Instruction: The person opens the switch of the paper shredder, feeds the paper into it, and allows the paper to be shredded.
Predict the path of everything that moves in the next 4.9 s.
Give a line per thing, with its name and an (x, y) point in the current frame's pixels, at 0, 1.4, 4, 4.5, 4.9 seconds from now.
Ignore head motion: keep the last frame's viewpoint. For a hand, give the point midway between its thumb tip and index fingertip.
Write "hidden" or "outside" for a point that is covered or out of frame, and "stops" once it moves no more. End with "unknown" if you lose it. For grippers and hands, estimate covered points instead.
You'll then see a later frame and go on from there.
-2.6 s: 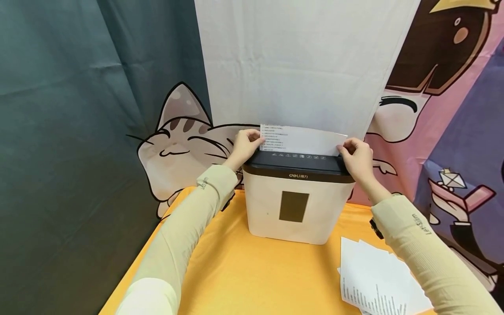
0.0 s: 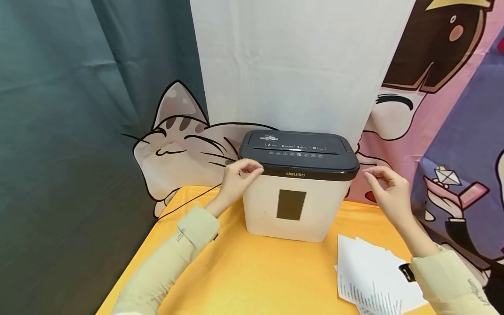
left hand: (261, 170) (321, 268) (344, 287) (333, 259) (328, 249)
right hand: (366, 174) (392, 246) (400, 267) (398, 258) (384, 251)

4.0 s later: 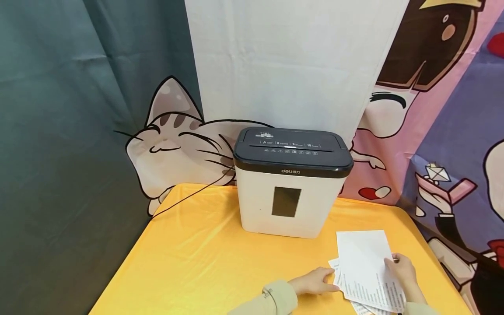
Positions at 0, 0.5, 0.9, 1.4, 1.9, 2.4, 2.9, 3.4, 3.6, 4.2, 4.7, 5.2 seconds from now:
printed white paper sheet: (368, 269) (372, 265) (365, 265) (350, 264) (343, 260) (336, 258) (323, 248) (309, 245) (303, 243) (295, 237) (291, 232) (290, 228)
left hand: (337, 282) (327, 255) (323, 245) (322, 243) (322, 249) (314, 252) (299, 245) (286, 241) (281, 240) (270, 237) (266, 235) (265, 233)
right hand: (391, 262) (389, 253) (377, 247) (359, 245) (347, 244) (342, 242) (344, 241) (342, 240) (342, 239) (330, 240) (318, 235) (313, 237)

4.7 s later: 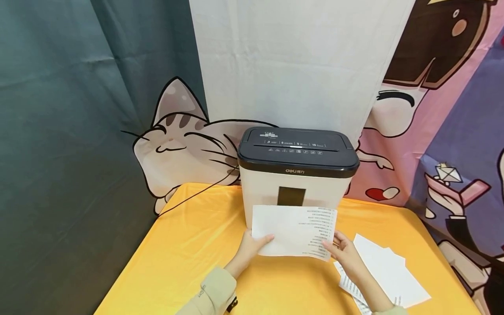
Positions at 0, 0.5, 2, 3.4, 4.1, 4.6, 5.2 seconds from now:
printed white paper sheet: (295, 232) (294, 228) (296, 218) (303, 147) (302, 133) stops
left hand: (270, 235) (269, 233) (258, 224) (256, 151) (256, 138) (264, 136) (261, 135)
right hand: (323, 236) (318, 238) (329, 225) (345, 148) (339, 135) (337, 132) (335, 138)

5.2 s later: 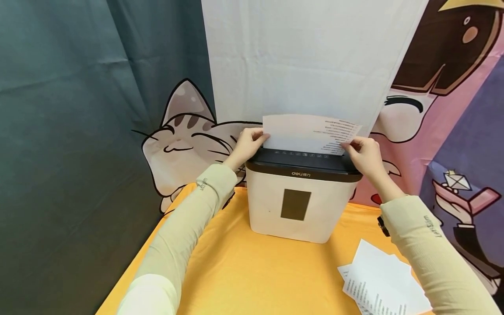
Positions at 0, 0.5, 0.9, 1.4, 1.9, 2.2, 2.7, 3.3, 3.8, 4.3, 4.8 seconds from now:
printed white paper sheet: (308, 134) (307, 136) (304, 139) (303, 143) (302, 148) hidden hidden hidden hidden hidden hidden
left hand: (268, 137) (267, 130) (266, 133) (267, 134) (270, 137) (271, 138) (270, 140) (268, 142) (264, 146) (262, 153) (272, 178)
right hand: (342, 142) (341, 143) (344, 135) (340, 142) (336, 145) (337, 145) (337, 147) (340, 150) (344, 155) (352, 165) (375, 181)

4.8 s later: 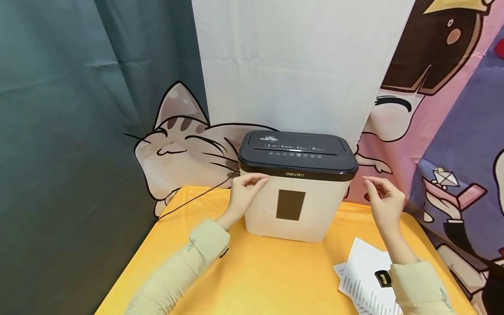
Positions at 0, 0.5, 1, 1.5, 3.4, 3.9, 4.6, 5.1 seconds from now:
printed white paper sheet: (373, 279) (373, 279) (373, 279) (373, 279) hidden hidden (374, 269) (360, 264)
left hand: (266, 179) (290, 209) (305, 236) (323, 261) unknown
right hand: (367, 179) (390, 204) (401, 232) (412, 250) unknown

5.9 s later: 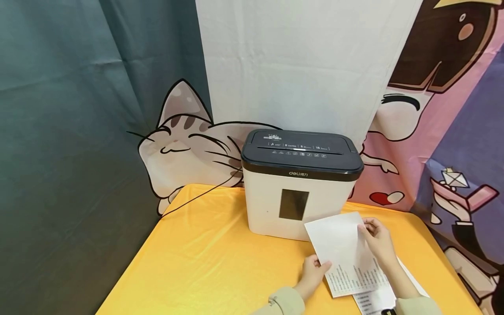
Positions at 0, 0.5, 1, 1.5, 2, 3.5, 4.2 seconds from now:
printed white paper sheet: (344, 254) (337, 247) (324, 242) (312, 242) (311, 240) (303, 226) (311, 214)
left hand: (332, 263) (321, 254) (304, 244) (290, 237) (287, 233) (274, 206) (271, 204)
right hand: (362, 225) (359, 222) (353, 219) (342, 221) (323, 225) (325, 216) (335, 206)

